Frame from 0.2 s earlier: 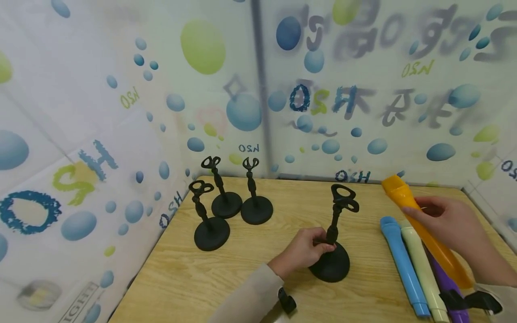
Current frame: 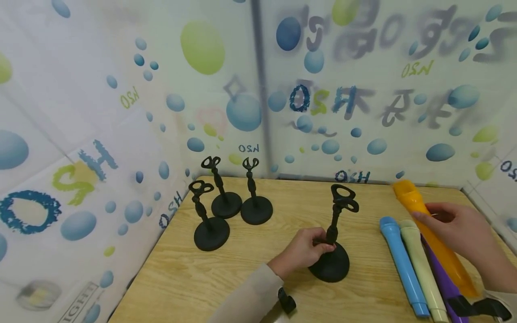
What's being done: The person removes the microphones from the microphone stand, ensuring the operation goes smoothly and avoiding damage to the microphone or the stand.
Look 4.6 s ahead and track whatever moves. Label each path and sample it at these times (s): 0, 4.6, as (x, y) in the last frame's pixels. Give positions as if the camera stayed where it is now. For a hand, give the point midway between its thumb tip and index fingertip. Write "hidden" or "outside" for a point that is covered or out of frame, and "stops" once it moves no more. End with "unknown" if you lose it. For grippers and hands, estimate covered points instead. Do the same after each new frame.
orange microphone: (436, 240) (468, 277)
right hand: (418, 210) (472, 254)

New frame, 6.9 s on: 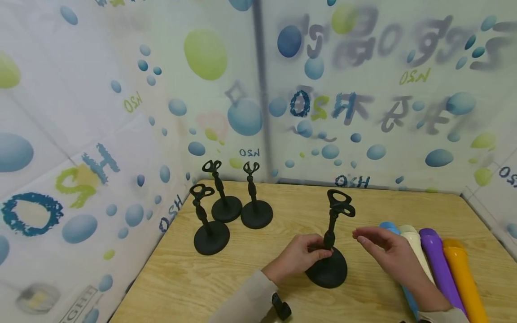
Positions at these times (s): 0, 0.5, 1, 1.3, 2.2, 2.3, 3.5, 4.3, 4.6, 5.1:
black microphone stand: (329, 241) (326, 242) (324, 242) (323, 241) (324, 241) (324, 241) (324, 241) (324, 248) (324, 248) (319, 247)
right hand: (353, 234) (337, 234) (327, 233) (322, 235) (317, 236) (317, 236) (317, 230) (319, 234) (321, 235) (324, 235)

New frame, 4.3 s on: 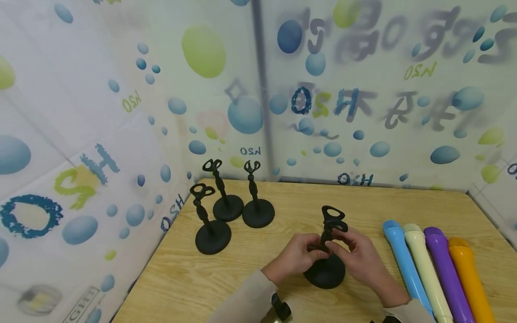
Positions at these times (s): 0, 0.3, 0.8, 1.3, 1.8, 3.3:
black microphone stand: (326, 248) (326, 248) (321, 247) (301, 241) (279, 234) hidden
left hand: (326, 252) (326, 252) (322, 251) (302, 245) (280, 239) unknown
right hand: (321, 234) (323, 235) (326, 235) (309, 233) (294, 233) unknown

